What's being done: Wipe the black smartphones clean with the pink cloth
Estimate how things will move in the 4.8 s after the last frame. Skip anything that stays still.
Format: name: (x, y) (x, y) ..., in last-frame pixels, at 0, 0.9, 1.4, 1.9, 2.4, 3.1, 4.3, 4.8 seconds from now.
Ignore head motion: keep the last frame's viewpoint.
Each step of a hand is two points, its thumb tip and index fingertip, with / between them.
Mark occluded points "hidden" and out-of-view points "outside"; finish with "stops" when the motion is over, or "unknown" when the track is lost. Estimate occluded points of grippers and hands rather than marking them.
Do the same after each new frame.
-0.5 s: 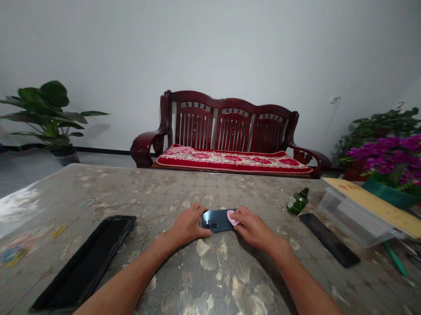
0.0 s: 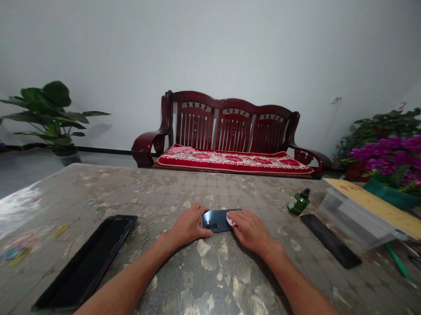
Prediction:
dark blue smartphone: (222, 220) (223, 220) (223, 220) (223, 221) (223, 221) (220, 216) (227, 228) (227, 228)
small pink cloth: (231, 219) (224, 226) (225, 226) (241, 220) (238, 218) (229, 220) (230, 219) (232, 214)
left hand: (210, 232)/(208, 216) (209, 232)/(208, 216) (209, 232)/(208, 215) (209, 232)/(209, 215) (209, 232)/(208, 216) (210, 231)/(201, 219) (221, 256)/(223, 239) (222, 256)/(226, 243)
right hand: (233, 223)/(226, 219) (228, 228)/(219, 225) (230, 228)/(220, 227) (247, 224)/(240, 226) (245, 222)/(237, 224) (234, 222)/(226, 221) (235, 223)/(225, 222) (236, 217)/(227, 217)

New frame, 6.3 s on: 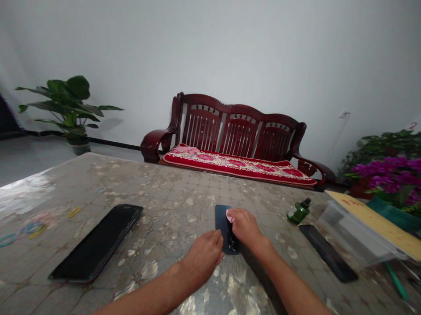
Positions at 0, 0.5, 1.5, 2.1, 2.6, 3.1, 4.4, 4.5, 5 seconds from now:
small pink cloth: (230, 215) (231, 226) (222, 213) (221, 215) (219, 218) (223, 219) (225, 227) (225, 229) (225, 230)
left hand: (221, 254)/(223, 245) (222, 253)/(225, 246) (223, 254)/(224, 244) (221, 254)/(224, 244) (221, 254)/(224, 244) (221, 254)/(224, 244) (220, 252)/(224, 247) (219, 252)/(223, 248) (220, 239)/(216, 247)
right hand: (234, 218)/(226, 220) (235, 229)/(228, 232) (226, 215)/(221, 217) unknown

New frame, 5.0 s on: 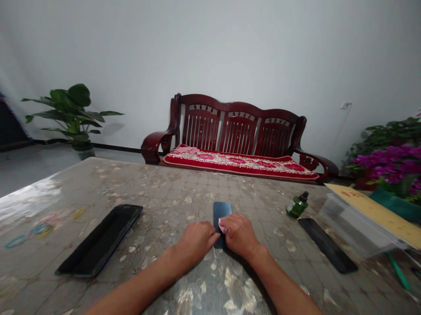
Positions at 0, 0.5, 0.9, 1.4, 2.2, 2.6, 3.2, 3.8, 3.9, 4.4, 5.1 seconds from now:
dark blue smartphone: (224, 224) (222, 225) (223, 224) (212, 221) stops
small pink cloth: (222, 226) (222, 225) (227, 221) (223, 224) (221, 224) (224, 222) (230, 217) (218, 214) (221, 211) (217, 214) (214, 216)
left hand: (217, 234)/(214, 242) (218, 213)/(231, 213) (208, 214)/(221, 206) (200, 231)/(200, 217) (202, 232)/(200, 216) (202, 232)/(199, 216) (202, 232)/(200, 217) (202, 232)/(200, 218) (202, 232)/(200, 217) (202, 232)/(201, 214) (200, 233)/(203, 212)
right hand: (225, 227)/(220, 229) (226, 226)/(220, 228) (231, 222)/(225, 223) (227, 226)/(219, 225) (226, 227)/(218, 224) (228, 226)/(220, 225) (234, 221)/(227, 221) (226, 216)/(216, 215) (227, 215)/(218, 215) (221, 217)/(214, 217) (219, 220)/(210, 218)

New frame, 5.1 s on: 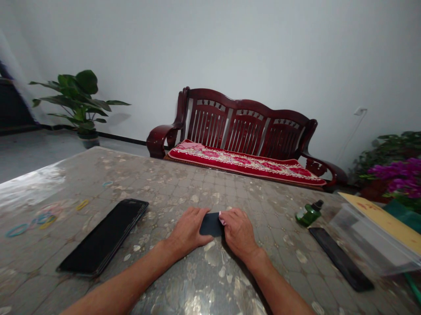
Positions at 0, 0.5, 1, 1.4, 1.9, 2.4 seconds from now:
small pink cloth: (222, 219) (220, 219) (226, 228) (234, 226) (237, 218) (238, 218)
right hand: (227, 223)/(218, 220) (225, 224)/(216, 221) (231, 231)/(223, 231) (240, 230)/(232, 227) (243, 220)/(234, 218) (244, 222)/(237, 223)

